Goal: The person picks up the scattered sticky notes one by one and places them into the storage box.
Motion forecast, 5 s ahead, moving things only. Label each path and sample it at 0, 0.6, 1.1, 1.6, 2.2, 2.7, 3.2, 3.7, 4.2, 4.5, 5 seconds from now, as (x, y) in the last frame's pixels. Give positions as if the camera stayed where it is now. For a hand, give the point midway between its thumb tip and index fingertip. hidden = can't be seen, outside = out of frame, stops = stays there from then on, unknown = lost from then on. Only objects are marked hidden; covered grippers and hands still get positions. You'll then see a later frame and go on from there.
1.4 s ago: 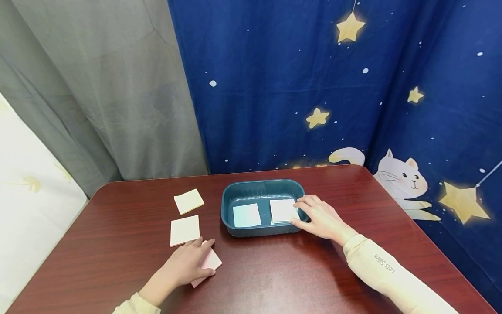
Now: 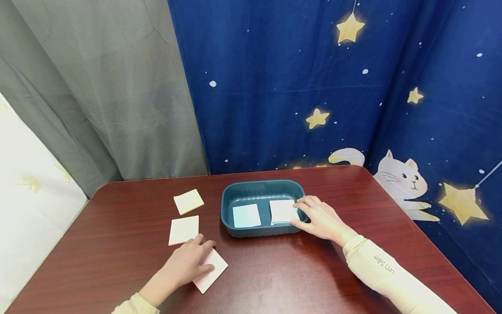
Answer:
pink sticky note pad: (208, 270) (207, 265) (209, 247) (215, 232) (223, 216) (231, 210) (236, 207) (243, 206) (244, 213) stops
left hand: (209, 257) (206, 245) (210, 229) (214, 216) (225, 198) (234, 192) (240, 191) (246, 190) (247, 199) stops

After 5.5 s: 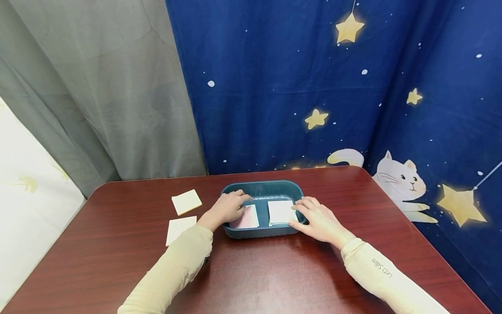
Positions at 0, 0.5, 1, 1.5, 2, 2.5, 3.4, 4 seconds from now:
left hand: (244, 204) (242, 207) (228, 212) (205, 212) (189, 218) (189, 225) (186, 231) (181, 231)

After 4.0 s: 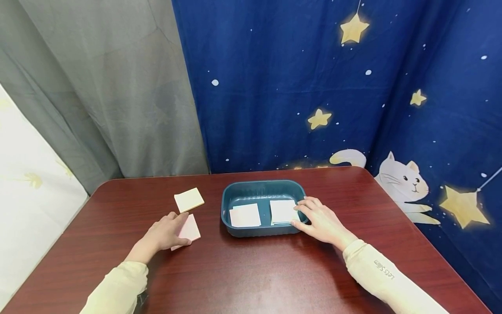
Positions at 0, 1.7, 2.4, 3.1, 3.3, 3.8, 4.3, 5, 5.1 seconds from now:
pink sticky note pad: (185, 232) (184, 232) (186, 229) (192, 223) (193, 220) (198, 215) (204, 212) (211, 207) (214, 207)
left hand: (184, 229) (179, 217) (182, 214) (187, 207) (189, 204) (194, 199) (200, 195) (208, 192) (211, 191)

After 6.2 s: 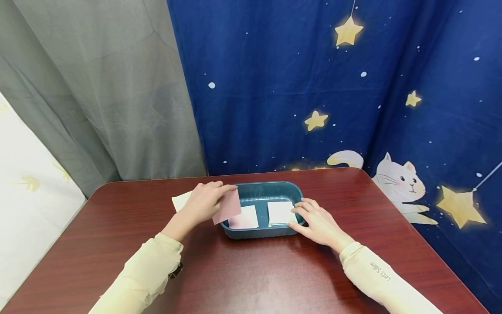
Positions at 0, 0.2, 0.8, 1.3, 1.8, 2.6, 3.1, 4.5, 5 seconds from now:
pink sticky note pad: (225, 206) (229, 205) (240, 207) (243, 214) stops
left hand: (225, 192) (228, 192) (240, 193) (244, 199) (242, 201) (234, 197) (220, 192) (184, 195) (181, 199)

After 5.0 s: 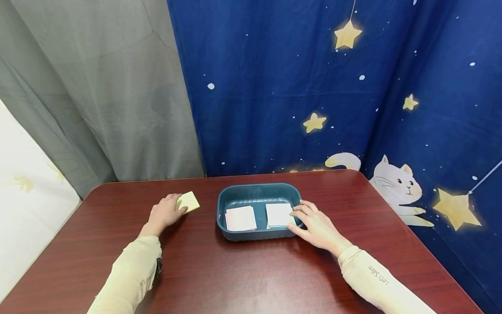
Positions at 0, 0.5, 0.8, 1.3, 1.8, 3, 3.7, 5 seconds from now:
yellow sticky note pad: (186, 203) (186, 203) (186, 203) (186, 204) (187, 207) (189, 209) (190, 200) (227, 190)
left hand: (178, 201) (178, 203) (178, 203) (178, 203) (177, 205) (174, 203) (181, 194) (218, 184)

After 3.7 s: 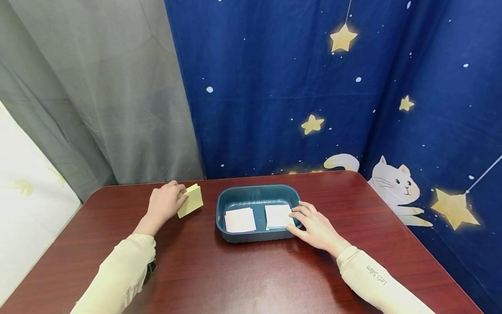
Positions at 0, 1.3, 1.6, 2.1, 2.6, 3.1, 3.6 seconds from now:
yellow sticky note pad: (189, 201) (225, 191) (233, 194) (240, 212) (240, 217) stops
left hand: (181, 196) (217, 185) (227, 190) (234, 205) (232, 210) stops

